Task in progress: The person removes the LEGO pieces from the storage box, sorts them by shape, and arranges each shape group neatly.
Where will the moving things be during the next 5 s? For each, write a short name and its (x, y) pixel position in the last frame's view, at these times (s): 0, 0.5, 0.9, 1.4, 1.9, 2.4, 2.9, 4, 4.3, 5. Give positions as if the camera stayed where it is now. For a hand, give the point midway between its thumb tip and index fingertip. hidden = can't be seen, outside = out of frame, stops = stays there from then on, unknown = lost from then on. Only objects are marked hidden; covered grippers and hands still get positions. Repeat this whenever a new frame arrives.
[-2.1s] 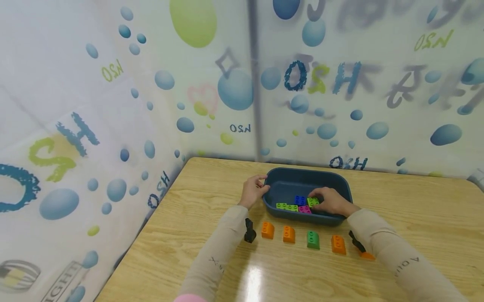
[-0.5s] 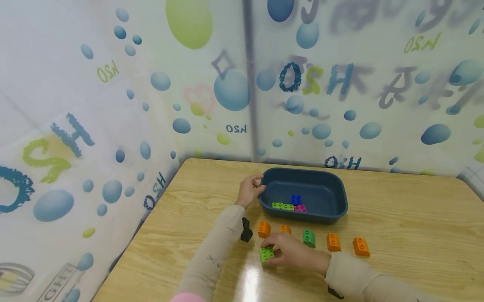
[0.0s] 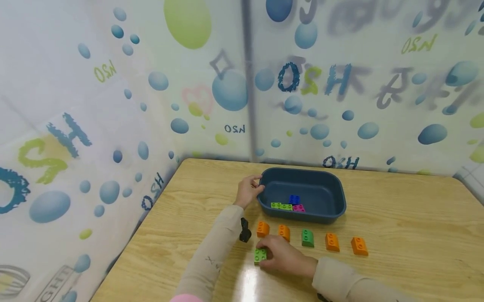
right hand: (253, 258) (255, 257) (255, 255) (255, 255) (255, 255) (265, 249) (287, 204) (288, 200) (290, 199) (294, 194)

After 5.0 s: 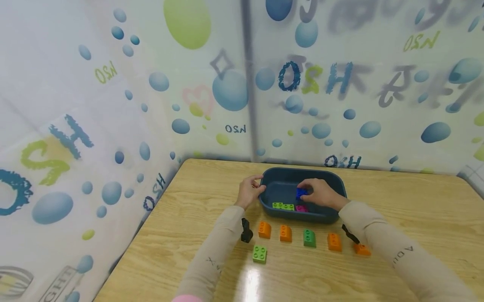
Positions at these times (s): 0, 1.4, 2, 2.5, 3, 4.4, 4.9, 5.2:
blue LEGO brick: (302, 193) (284, 254) (284, 257) stops
right hand: (295, 193) (276, 254) (277, 258) (278, 258) (278, 259) (300, 201) (299, 208) (299, 210)

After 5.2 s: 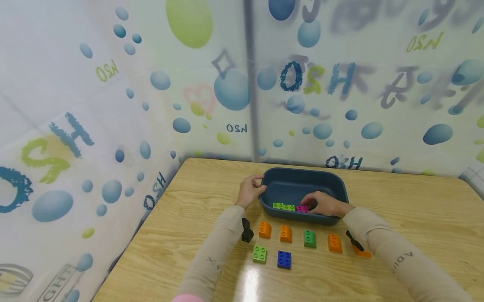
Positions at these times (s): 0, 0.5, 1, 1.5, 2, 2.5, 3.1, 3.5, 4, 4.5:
magenta LEGO brick: (302, 209) (303, 208) (305, 206) (308, 202) (311, 210) (313, 242) (309, 263) stops
right hand: (300, 210) (299, 209) (301, 207) (304, 203) (307, 212) (308, 243) (303, 263) stops

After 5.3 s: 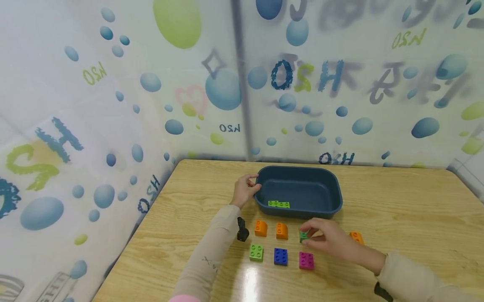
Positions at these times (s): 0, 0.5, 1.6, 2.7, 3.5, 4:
lime green LEGO brick: (284, 205) (284, 205) (284, 205) (286, 203) (293, 197) (305, 198)
right hand: (297, 238) (285, 207) (279, 203) (282, 205) (288, 197) (302, 198)

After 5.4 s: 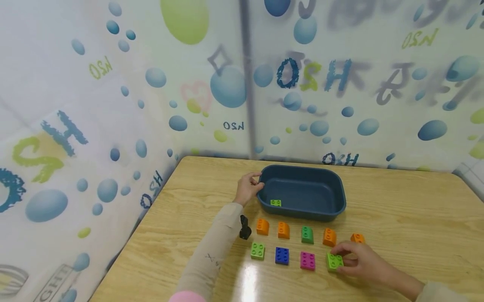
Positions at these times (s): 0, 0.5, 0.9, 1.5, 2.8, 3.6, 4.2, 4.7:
lime green LEGO brick: (275, 203) (275, 203) (275, 203) (275, 203) (275, 203) (276, 201) (277, 201) (283, 195)
right hand: (329, 264) (329, 267) (329, 253) (320, 229) (271, 201) (272, 203) (272, 201) (277, 196)

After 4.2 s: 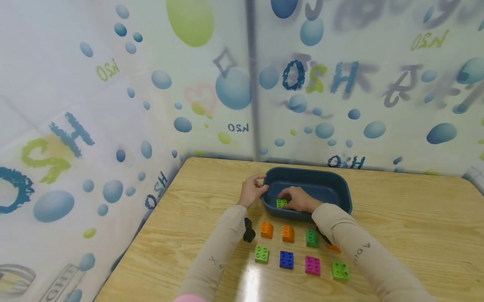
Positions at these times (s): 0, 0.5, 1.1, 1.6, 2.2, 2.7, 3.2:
lime green LEGO brick: (281, 203) (288, 198) (304, 202) (330, 217) (362, 245) (370, 265) (373, 271)
right hand: (276, 203) (282, 198) (298, 202) (326, 217) (359, 246) (365, 266) (366, 272)

